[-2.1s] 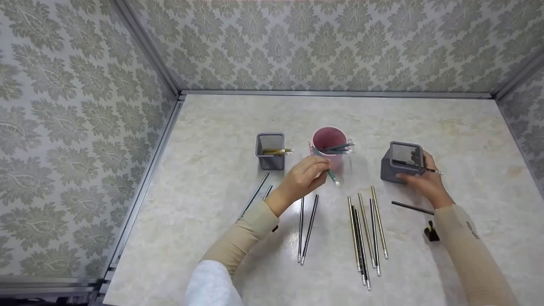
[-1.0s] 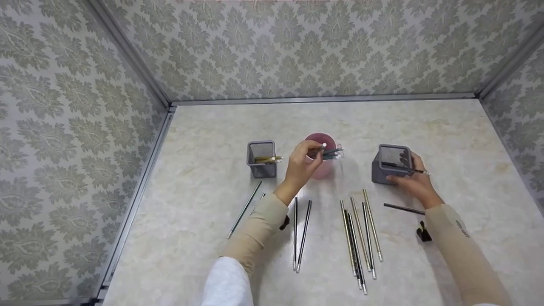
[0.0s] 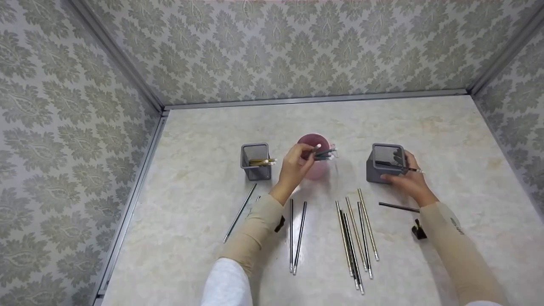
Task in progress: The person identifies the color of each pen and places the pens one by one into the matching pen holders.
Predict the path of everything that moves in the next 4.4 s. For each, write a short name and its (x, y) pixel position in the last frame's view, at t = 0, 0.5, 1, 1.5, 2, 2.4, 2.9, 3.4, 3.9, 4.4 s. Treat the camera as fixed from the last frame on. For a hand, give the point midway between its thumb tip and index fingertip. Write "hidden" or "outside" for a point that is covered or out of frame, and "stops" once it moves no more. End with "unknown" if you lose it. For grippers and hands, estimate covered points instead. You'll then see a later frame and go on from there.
teal pencil: (258, 197) (258, 197) (258, 197) (258, 197) (258, 197) (258, 197) (258, 197) (258, 197) (258, 197) (243, 232)
left hand: (307, 150) (309, 151) (306, 153) (304, 161) (300, 175) (291, 183) (270, 189) (250, 197) (243, 208) (243, 220)

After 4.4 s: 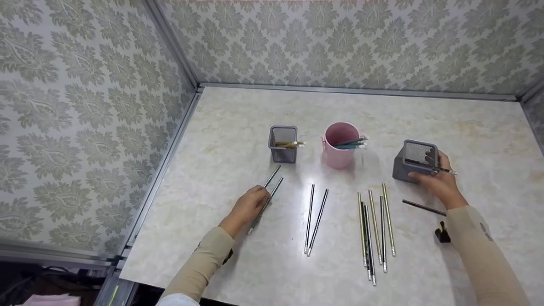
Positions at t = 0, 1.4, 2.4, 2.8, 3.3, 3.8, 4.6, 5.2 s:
teal pencil: (265, 206) (284, 209) (288, 213) (289, 213) (292, 211) (296, 212) (316, 206) (332, 190)
left hand: (264, 198) (280, 203) (287, 207) (290, 206) (293, 208) (295, 206) (308, 198) (323, 181)

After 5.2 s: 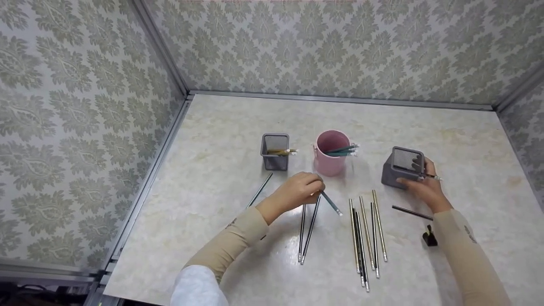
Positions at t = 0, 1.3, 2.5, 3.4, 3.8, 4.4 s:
teal pencil: (326, 197) (335, 142) (340, 151) stops
left hand: (316, 188) (331, 143) (331, 145) (330, 154) (321, 166) (284, 175)

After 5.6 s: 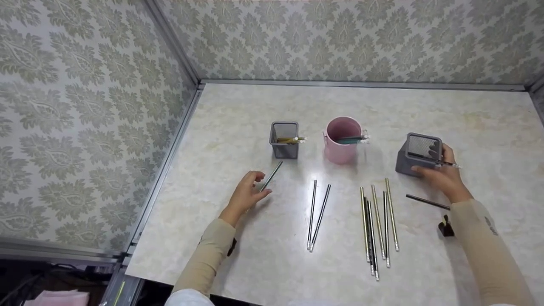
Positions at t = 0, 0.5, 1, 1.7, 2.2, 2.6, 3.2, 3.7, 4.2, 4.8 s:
teal pencil: (266, 184) (264, 187) (267, 188) (271, 194) (272, 192) (276, 189) (290, 186) (303, 178) (313, 167) (332, 138)
left hand: (263, 181) (254, 190) (259, 195) (274, 198) (277, 194) (278, 190) (292, 187) (303, 178) (312, 165) (331, 136)

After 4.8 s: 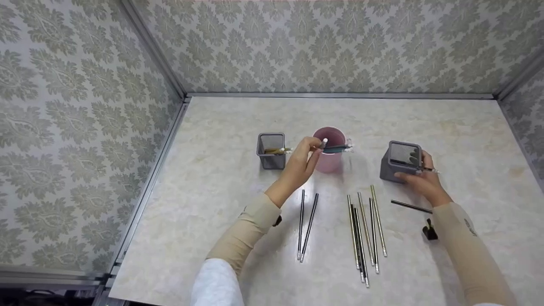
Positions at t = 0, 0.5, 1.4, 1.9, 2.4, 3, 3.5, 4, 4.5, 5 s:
teal pencil: (318, 148) (325, 132) (343, 138) stops
left hand: (316, 146) (321, 128) (323, 132) (324, 137) (321, 144) (312, 148) (285, 141) (265, 139) (265, 145) (268, 144)

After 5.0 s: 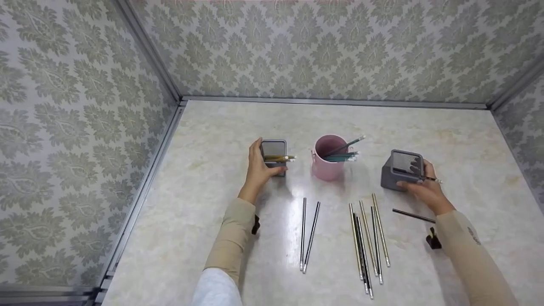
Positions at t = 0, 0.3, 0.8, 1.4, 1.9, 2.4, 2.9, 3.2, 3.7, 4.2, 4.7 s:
right hand: (403, 168) (404, 167) (403, 168) (404, 169) (407, 168) (411, 178) (402, 196) (390, 207) (376, 226) (374, 232) (373, 238)

